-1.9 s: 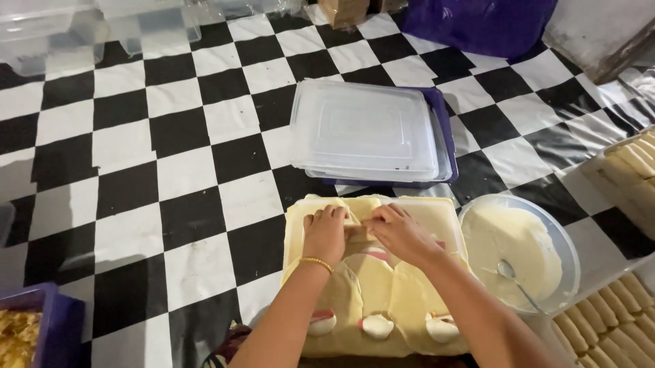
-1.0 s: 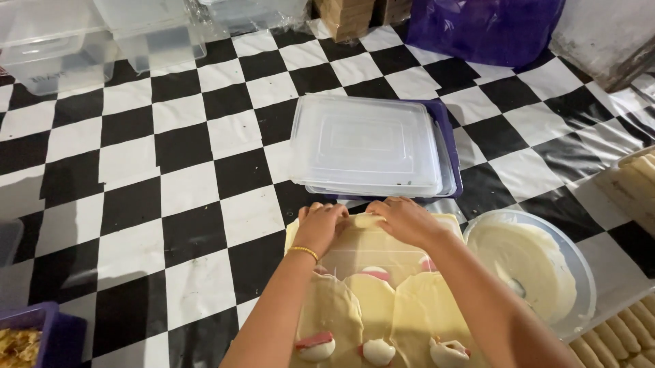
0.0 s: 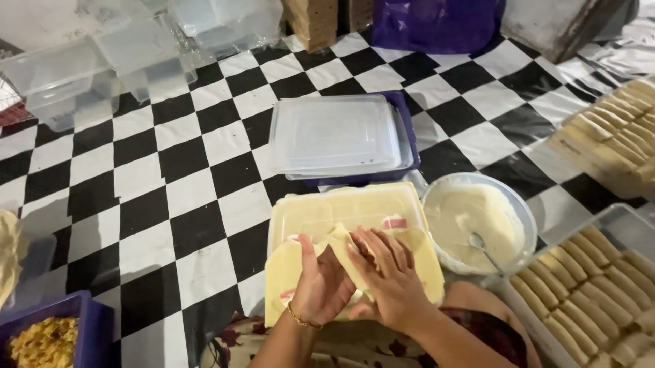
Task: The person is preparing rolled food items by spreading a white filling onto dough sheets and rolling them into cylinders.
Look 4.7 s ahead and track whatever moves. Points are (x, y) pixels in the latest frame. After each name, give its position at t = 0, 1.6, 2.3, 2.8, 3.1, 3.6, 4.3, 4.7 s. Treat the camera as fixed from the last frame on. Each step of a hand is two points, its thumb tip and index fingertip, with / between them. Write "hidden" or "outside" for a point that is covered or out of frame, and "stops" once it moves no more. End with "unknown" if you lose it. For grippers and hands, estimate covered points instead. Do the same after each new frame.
pale yellow filled dough wrapper: (348, 256) (501, 300) hidden hidden hidden hidden hidden hidden
pale yellow filled dough wrapper: (418, 264) (418, 264) (392, 272) (391, 267) (389, 264) (386, 262) (397, 263) (390, 264)
left hand: (299, 236)/(360, 236) (242, 323)/(252, 309) (382, 310)/(376, 306) (375, 284)/(368, 284) (375, 282)/(365, 280) (360, 292)/(354, 293) (408, 318)/(406, 282) (385, 281)/(377, 269)
right hand: (351, 304)/(352, 243) (502, 312)/(504, 298) (426, 312)/(427, 301) (417, 291)/(421, 287) (403, 292)/(399, 286) (408, 293)/(387, 279) (434, 286)/(434, 279) (408, 278)/(407, 278)

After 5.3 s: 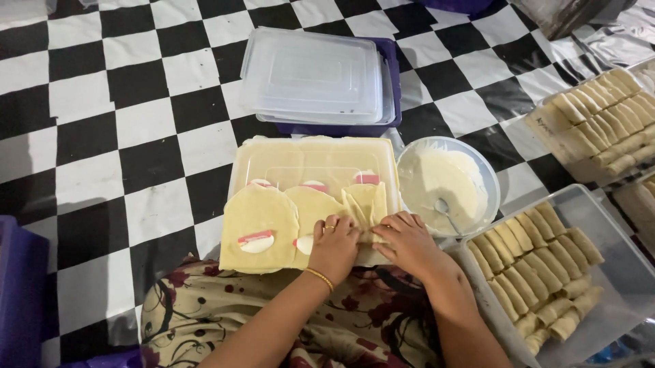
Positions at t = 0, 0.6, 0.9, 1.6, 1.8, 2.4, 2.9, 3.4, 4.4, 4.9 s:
pale yellow filled dough wrapper: (366, 215) (365, 214) (362, 194) (363, 183) (365, 179) (349, 208) (373, 217) (455, 246) hidden hidden
left hand: (359, 246)/(356, 234) (356, 225)/(354, 218) (353, 199)/(356, 198) (358, 186)/(359, 178) (358, 185)/(359, 172) (320, 187)/(371, 188) (346, 224)/(373, 206) (233, 239)/(242, 226) (252, 274)/(246, 262) (250, 237)/(247, 235)
right hand: (375, 246)/(378, 234) (385, 225)/(381, 217) (384, 205)/(375, 200) (387, 191)/(380, 179) (383, 186)/(377, 167) (349, 236)/(362, 189) (401, 229)/(397, 206) (475, 256)/(476, 246) (299, 273)/(301, 262) (293, 233)/(290, 231)

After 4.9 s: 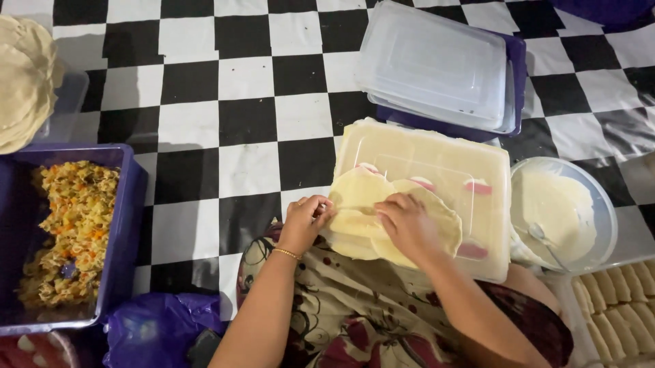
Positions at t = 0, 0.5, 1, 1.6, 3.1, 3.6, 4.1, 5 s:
pale yellow filled dough wrapper: (357, 208) (362, 205) (365, 209) (379, 210) (365, 206) (367, 203) (370, 193) (376, 179)
left hand: (334, 213)/(329, 210) (315, 215)/(311, 226) (325, 221)/(318, 222) (369, 248)/(372, 226) (349, 240)/(352, 219) (356, 216)/(352, 203) (356, 190)/(357, 184) (361, 169)/(359, 164)
right hand: (379, 220)/(376, 217) (349, 237)/(346, 222) (347, 237)/(344, 228) (401, 243)/(401, 238) (365, 237)/(363, 220) (377, 220)/(374, 214) (387, 202)/(384, 195) (390, 186)/(390, 179)

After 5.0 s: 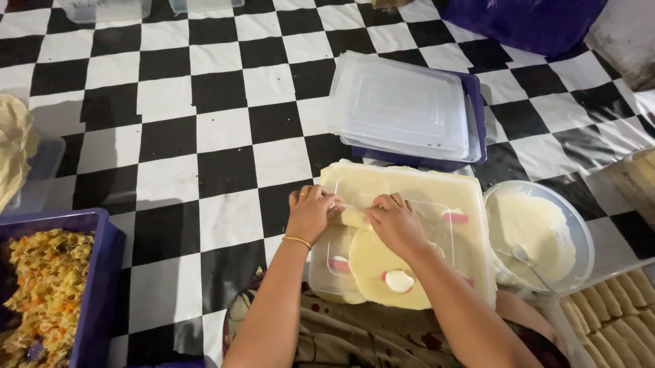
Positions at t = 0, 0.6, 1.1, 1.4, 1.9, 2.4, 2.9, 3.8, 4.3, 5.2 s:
pale yellow filled dough wrapper: (354, 218) (358, 221) (388, 260) (410, 283) (443, 314) (591, 332) hidden hidden hidden hidden
pale yellow filled dough wrapper: (389, 266) (389, 266) (389, 266) (389, 266) (389, 266) (389, 266) (389, 266) (395, 262) (395, 261) (413, 261)
left hand: (340, 208)/(338, 203) (349, 242)/(356, 221) (349, 252)/(394, 253) (368, 264)/(413, 250) (373, 269)/(445, 278) (356, 324)/(385, 326) (336, 291)/(352, 282) (369, 285)/(365, 281) (365, 277)/(359, 271) (388, 295)/(395, 281)
right hand: (369, 223)/(369, 216) (366, 225)/(369, 205) (388, 322)/(389, 265) (397, 323)/(416, 255) (448, 349)/(443, 320) (576, 342)/(581, 331) (555, 364)/(553, 356) (415, 292)/(416, 289) (387, 288)/(383, 282) (438, 294)/(437, 289)

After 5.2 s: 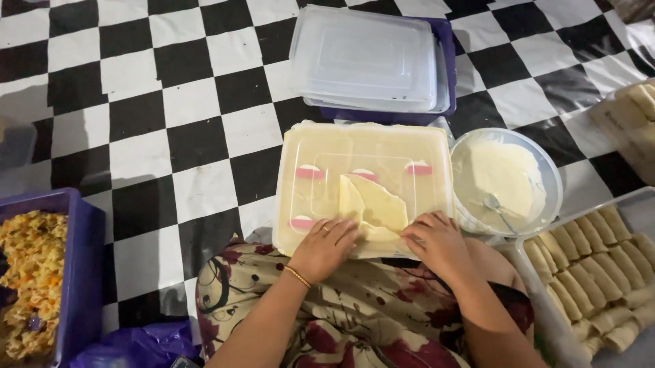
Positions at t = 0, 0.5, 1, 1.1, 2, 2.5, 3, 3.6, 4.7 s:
pale yellow filled dough wrapper: (370, 209) (357, 208) (357, 207) (357, 208) (362, 195) (367, 193) (370, 178) (369, 178) (503, 225)
left hand: (354, 245)/(359, 231) (357, 241)/(351, 216) (353, 241)/(353, 225) (354, 238)/(352, 221) (351, 196)/(348, 183) (354, 209)/(357, 192) (359, 177)/(358, 174) (371, 187)/(376, 171) unknown
right hand: (406, 242)/(406, 238) (369, 231)/(367, 228) (360, 242)/(360, 226) (362, 236)/(360, 222) (380, 199)/(374, 193) (375, 210)/(371, 192) (387, 193)/(382, 178) (378, 204)/(387, 158) (496, 232)/(501, 220)

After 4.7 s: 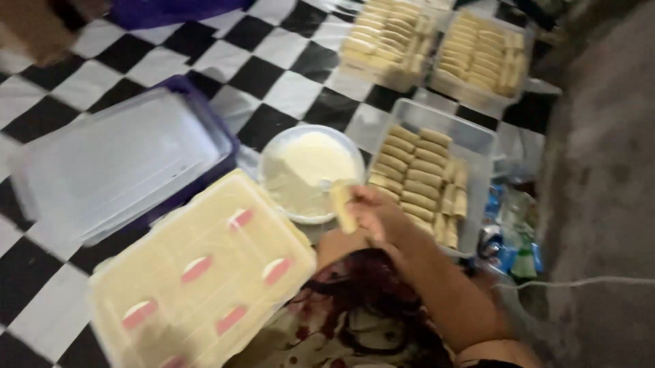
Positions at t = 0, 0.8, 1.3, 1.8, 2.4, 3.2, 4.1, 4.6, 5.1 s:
pale yellow filled dough wrapper: (344, 206) (416, 214) hidden hidden hidden hidden hidden hidden hidden
clear rectangular plastic lid: (200, 274) (214, 285) (188, 250) (121, 167) (123, 160) stops
metal spoon: (326, 186) (326, 186) hidden hidden (360, 177) (349, 194) (268, 206) (355, 197) (337, 187)
right hand: (349, 210)/(348, 196) (427, 224)/(418, 211) (320, 208)/(306, 194) (232, 141)/(239, 138) (363, 183)/(372, 173) (362, 192)/(357, 193) (288, 217)/(281, 214) (355, 189)/(355, 193) (358, 192)/(352, 190)

